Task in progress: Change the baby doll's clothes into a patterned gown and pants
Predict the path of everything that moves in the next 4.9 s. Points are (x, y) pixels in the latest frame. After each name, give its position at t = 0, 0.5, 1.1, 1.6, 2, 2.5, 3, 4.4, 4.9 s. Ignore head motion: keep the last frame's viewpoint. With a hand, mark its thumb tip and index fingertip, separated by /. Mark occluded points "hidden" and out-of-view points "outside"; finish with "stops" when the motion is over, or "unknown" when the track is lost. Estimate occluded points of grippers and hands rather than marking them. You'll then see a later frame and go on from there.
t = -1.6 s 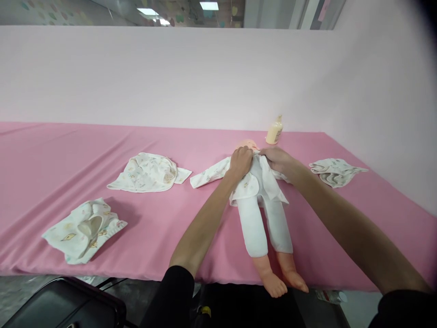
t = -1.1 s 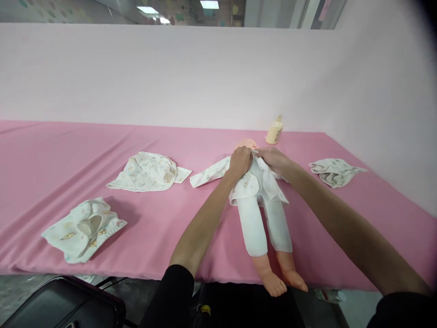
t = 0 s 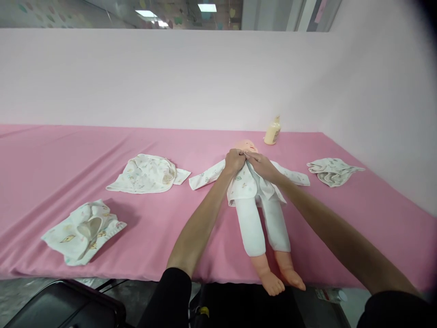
left hand: (244, 158)/(245, 161) (243, 156)/(243, 159) (243, 154)/(244, 158) (246, 160)/(243, 158) (235, 165)/(239, 159) (236, 165)/(238, 158) (232, 161)/(236, 163) (242, 158)/(243, 161) (249, 159)/(249, 163)
right hand: (248, 156)/(240, 157) (249, 162)/(243, 154) (251, 162)/(243, 155) (250, 168)/(253, 162) (257, 167)/(255, 165) stops

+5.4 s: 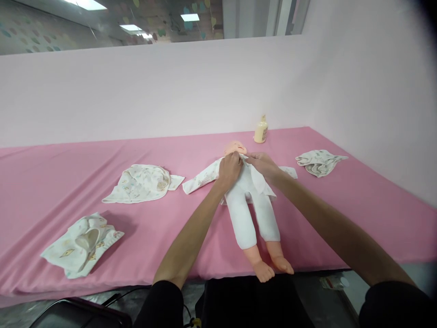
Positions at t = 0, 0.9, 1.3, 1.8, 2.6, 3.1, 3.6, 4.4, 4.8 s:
left hand: (238, 160)/(239, 163) (238, 159)/(240, 162) (241, 160)/(241, 163) (241, 158)/(240, 164) (237, 160)/(237, 163) (239, 178)/(237, 176) (229, 170)/(229, 166) (228, 171)/(232, 165) (226, 169)/(226, 161)
right hand: (243, 160)/(242, 163) (240, 158)/(242, 160) (241, 156)/(240, 159) (243, 158)/(238, 157) (240, 172)/(241, 161) (251, 176)/(246, 171) (252, 175)/(248, 175) (253, 173)/(247, 170) (253, 173)/(248, 171)

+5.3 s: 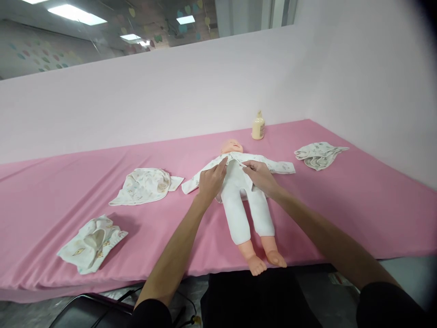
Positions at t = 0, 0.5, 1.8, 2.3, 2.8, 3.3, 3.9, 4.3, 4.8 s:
left hand: (223, 168)/(225, 161) (229, 170)/(229, 170) (231, 169)/(233, 168) (230, 167)/(232, 167) (230, 168)/(232, 167) (231, 171)/(232, 173) (231, 170)/(233, 174) (232, 172)/(237, 172) (232, 169)/(234, 175)
right hand: (244, 170)/(238, 169) (241, 168)/(238, 172) (234, 168)/(232, 165) (236, 167)/(232, 165) (236, 168)/(232, 165) (233, 168)/(232, 165) (233, 167)/(233, 168) (232, 168)/(232, 169) (237, 175)/(231, 172)

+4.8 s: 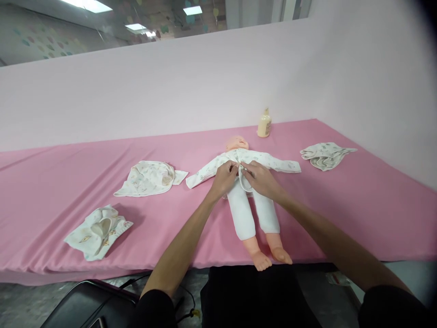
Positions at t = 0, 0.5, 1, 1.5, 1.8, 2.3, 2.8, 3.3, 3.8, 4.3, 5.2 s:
left hand: (238, 165)/(240, 171) (235, 186)/(234, 182) (222, 194)/(225, 181) (226, 180)/(228, 179) (239, 189)/(239, 194) (238, 194)/(240, 195) (244, 193)/(241, 196) (239, 190)/(235, 192) (221, 196)/(222, 195) (220, 200)/(221, 207) (185, 211)/(187, 207)
right hand: (244, 171)/(237, 167) (249, 190)/(248, 180) (258, 183)/(256, 186) (255, 187)/(250, 183) (256, 180)/(253, 185) (255, 182)/(253, 183) (241, 163)/(240, 169) (300, 163)/(300, 175) (276, 189)/(277, 192) (275, 197)/(285, 205) (319, 184)/(322, 177)

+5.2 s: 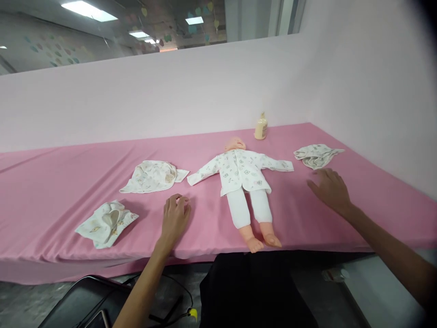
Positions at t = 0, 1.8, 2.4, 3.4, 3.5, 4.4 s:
white patterned baby pants: (316, 156) (265, 281) outside outside outside outside
left hand: (187, 205)/(188, 201) (192, 300)/(202, 267) outside outside/(280, 311) outside/(284, 315) outside
right hand: (309, 180)/(312, 174) outside outside outside outside outside

